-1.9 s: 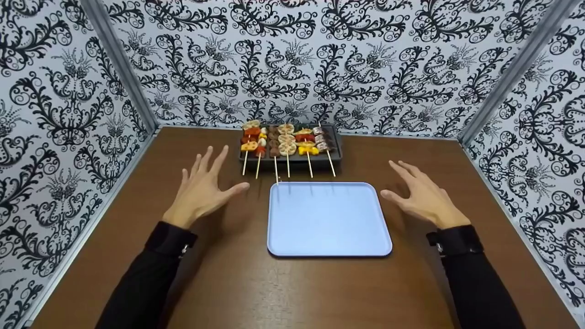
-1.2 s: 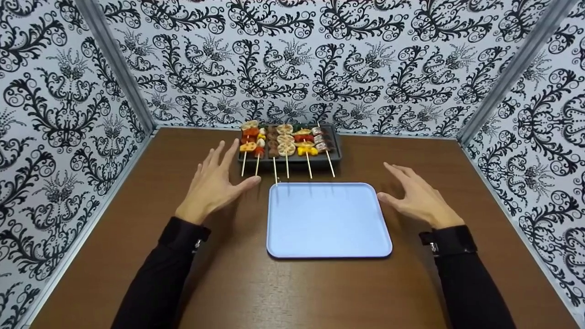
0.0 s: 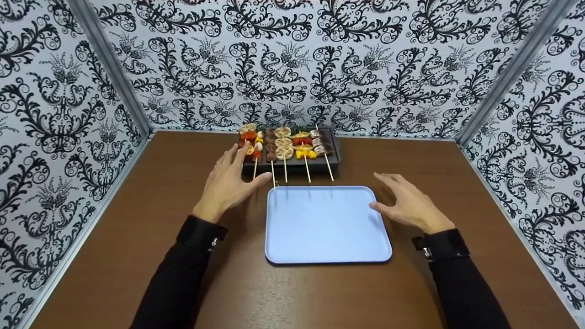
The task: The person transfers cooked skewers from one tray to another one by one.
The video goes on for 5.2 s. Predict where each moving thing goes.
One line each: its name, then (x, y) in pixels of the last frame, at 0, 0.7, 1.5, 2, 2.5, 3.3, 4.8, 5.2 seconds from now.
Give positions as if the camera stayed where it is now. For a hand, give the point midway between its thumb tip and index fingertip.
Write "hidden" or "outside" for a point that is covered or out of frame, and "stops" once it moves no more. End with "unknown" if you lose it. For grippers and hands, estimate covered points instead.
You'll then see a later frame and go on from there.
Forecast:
left hand: (260, 160) (255, 160) (245, 162) (243, 164) (245, 166) (247, 171) stops
right hand: (374, 191) (371, 187) (366, 184) (362, 184) (356, 185) (344, 183) (353, 184) (359, 187)

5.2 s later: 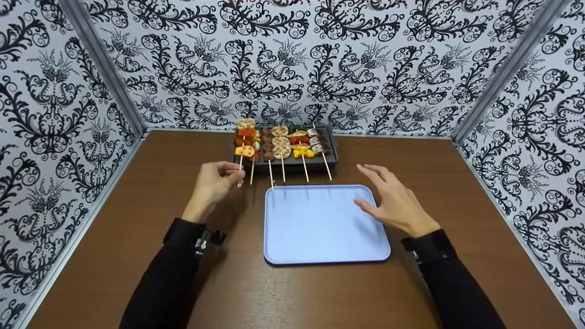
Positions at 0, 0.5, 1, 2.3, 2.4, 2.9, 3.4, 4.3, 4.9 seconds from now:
lotus root and mixed vegetable skewer: (244, 142) (247, 142) (259, 144) (311, 172) (314, 175) (332, 189) (341, 199) (357, 211) (364, 215)
left hand: (244, 173) (246, 175) (256, 180) (300, 213) (305, 216) (323, 229) (337, 240) (362, 253) (374, 257)
right hand: (358, 186) (365, 190) (370, 193) (376, 208) stops

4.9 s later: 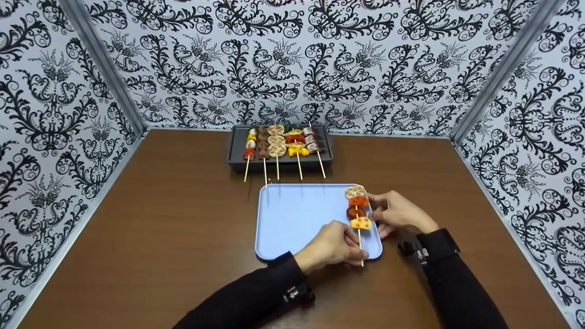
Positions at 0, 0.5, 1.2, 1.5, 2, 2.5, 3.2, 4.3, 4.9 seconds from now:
left hand: (366, 255) (371, 258) (364, 252) (358, 237) (342, 207) (314, 180) (279, 162) (249, 165) (250, 172)

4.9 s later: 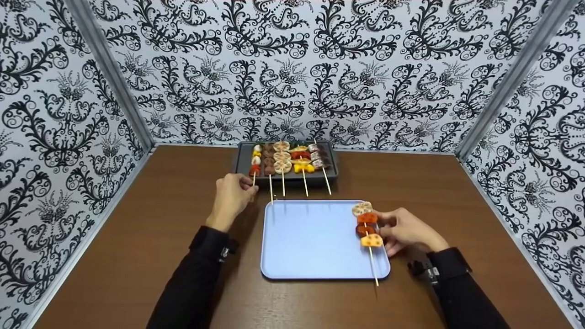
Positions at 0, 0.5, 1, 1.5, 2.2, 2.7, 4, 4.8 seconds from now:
mushroom and pepper skewer: (256, 161) (255, 161) (257, 159) (256, 154) (261, 151) (269, 150) (308, 169) (330, 195)
left hand: (256, 188) (257, 191) (258, 191) (257, 186) (261, 185) (268, 186) (305, 210) (322, 237)

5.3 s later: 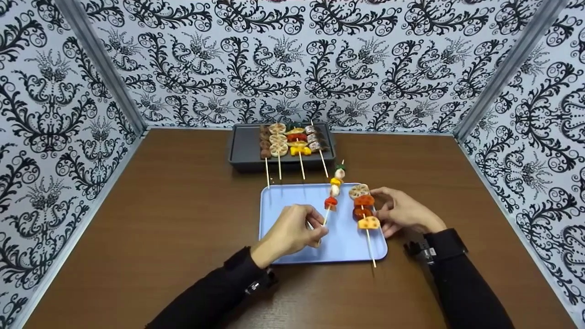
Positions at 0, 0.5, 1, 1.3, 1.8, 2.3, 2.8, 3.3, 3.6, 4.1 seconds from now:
mushroom and pepper skewer: (335, 190) (339, 205) (344, 211) (347, 213) stops
left hand: (327, 233) (335, 247) (344, 252) (351, 255) (358, 260) (354, 254) (340, 230) (322, 200) (308, 188) (282, 167)

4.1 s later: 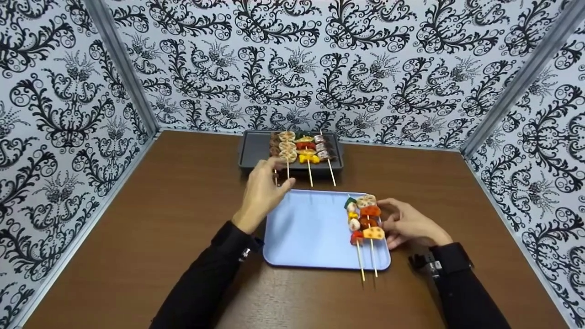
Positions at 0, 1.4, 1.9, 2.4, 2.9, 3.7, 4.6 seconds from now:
brown meatball skewer: (274, 151) (274, 151) (275, 150) (275, 149) (272, 145) (284, 142) (303, 161)
left hand: (291, 173) (279, 182) (282, 184) (280, 183) (278, 178) (288, 183) (305, 207)

